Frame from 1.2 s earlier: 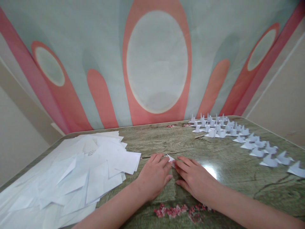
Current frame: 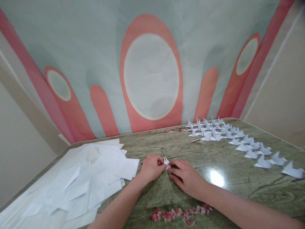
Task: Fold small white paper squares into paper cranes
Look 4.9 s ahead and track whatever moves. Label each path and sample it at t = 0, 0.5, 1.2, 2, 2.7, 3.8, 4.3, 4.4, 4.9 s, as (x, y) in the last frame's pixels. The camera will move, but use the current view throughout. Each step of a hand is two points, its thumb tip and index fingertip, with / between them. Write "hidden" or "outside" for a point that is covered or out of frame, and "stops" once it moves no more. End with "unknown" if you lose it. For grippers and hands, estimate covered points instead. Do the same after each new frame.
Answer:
small folded white paper: (167, 163) (173, 164) (174, 167) (175, 172) (176, 173) (173, 163) stops
left hand: (165, 165)/(164, 165) (173, 163)/(170, 165) (173, 163)/(173, 164) (173, 165)/(170, 166) stops
right hand: (173, 176)/(167, 173) (175, 164)/(175, 161) (174, 165)/(174, 171) (174, 170)/(176, 176) (173, 169)/(179, 176) (185, 169)/(182, 166) unknown

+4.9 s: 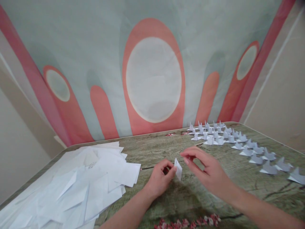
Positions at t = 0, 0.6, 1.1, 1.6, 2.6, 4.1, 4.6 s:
right hand: (192, 172)/(185, 164) (182, 166)/(176, 163) (182, 169)/(176, 162) (181, 168)/(176, 162) (183, 168)/(181, 169) stops

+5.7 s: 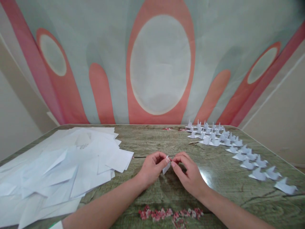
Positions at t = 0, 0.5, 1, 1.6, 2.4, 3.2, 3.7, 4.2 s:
small folded white paper: (166, 166) (169, 167) (168, 166) (171, 162) (170, 159) (172, 161) (172, 164) (170, 167)
left hand: (172, 160)/(169, 162) (172, 161)/(171, 164) (172, 160)/(170, 163) (171, 160)/(169, 163) (170, 158)/(168, 161) (171, 164)/(171, 159) (169, 168)/(173, 165) (170, 169)/(170, 169)
right hand: (175, 164)/(174, 166) (174, 164)/(173, 168) (172, 165)/(173, 171) (173, 163)/(175, 168) (169, 167)/(171, 172) (174, 160)/(175, 166) stops

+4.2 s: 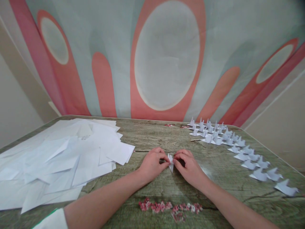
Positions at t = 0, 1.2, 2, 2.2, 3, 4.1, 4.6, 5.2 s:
left hand: (170, 164)/(171, 164) (169, 161)/(168, 164) (171, 168)/(173, 163) (174, 174)/(172, 166) (173, 174)/(171, 166) (173, 174)/(170, 168) (172, 174)/(170, 168) (172, 170)/(169, 168)
right hand: (176, 160)/(175, 162) (174, 161)/(174, 164) (173, 161)/(175, 164) (173, 161)/(175, 164) (172, 161)/(174, 162) (177, 168)/(172, 168) stops

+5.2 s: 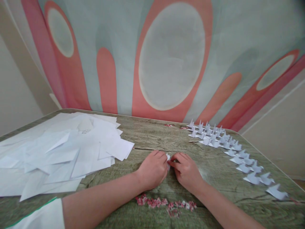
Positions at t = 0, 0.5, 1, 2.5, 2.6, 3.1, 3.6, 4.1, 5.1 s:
small folded white paper: (168, 159) (168, 162) (168, 162) (169, 159) (169, 160) (170, 160) (174, 164) (171, 163) (168, 160)
left hand: (169, 168)/(167, 167) (168, 166)/(166, 166) (166, 163)/(166, 162) (167, 162)/(168, 153) (167, 162)/(169, 153) (169, 164)/(170, 159) (169, 162)/(169, 163) (168, 164)/(168, 163) (168, 161)/(166, 164)
right hand: (175, 164)/(168, 166) (176, 166)/(168, 164) (173, 163)/(170, 160) (170, 164)/(170, 162) (171, 163)/(170, 164) (173, 163)/(171, 163) (175, 163)/(172, 163) (174, 164)/(172, 167) (172, 162)/(171, 166)

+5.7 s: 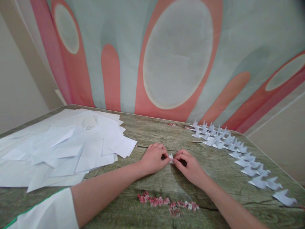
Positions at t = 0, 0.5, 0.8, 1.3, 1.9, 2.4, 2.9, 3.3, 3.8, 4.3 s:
left hand: (171, 159)/(168, 160) (170, 159)/(167, 160) (170, 160)/(167, 159) (170, 160)/(167, 159) (176, 173)/(172, 166) (175, 172)/(173, 164) (170, 171)/(170, 164) (172, 171)/(171, 164) (174, 170)/(172, 163) (169, 161)/(168, 157)
right hand: (175, 160)/(175, 165) (174, 160)/(175, 163) (174, 160)/(176, 164) (175, 161)/(175, 162) (175, 160)/(175, 162) (175, 159)/(175, 159) (174, 160)/(175, 155) (174, 160)/(175, 155) (175, 159)/(175, 155) (175, 160)/(175, 159)

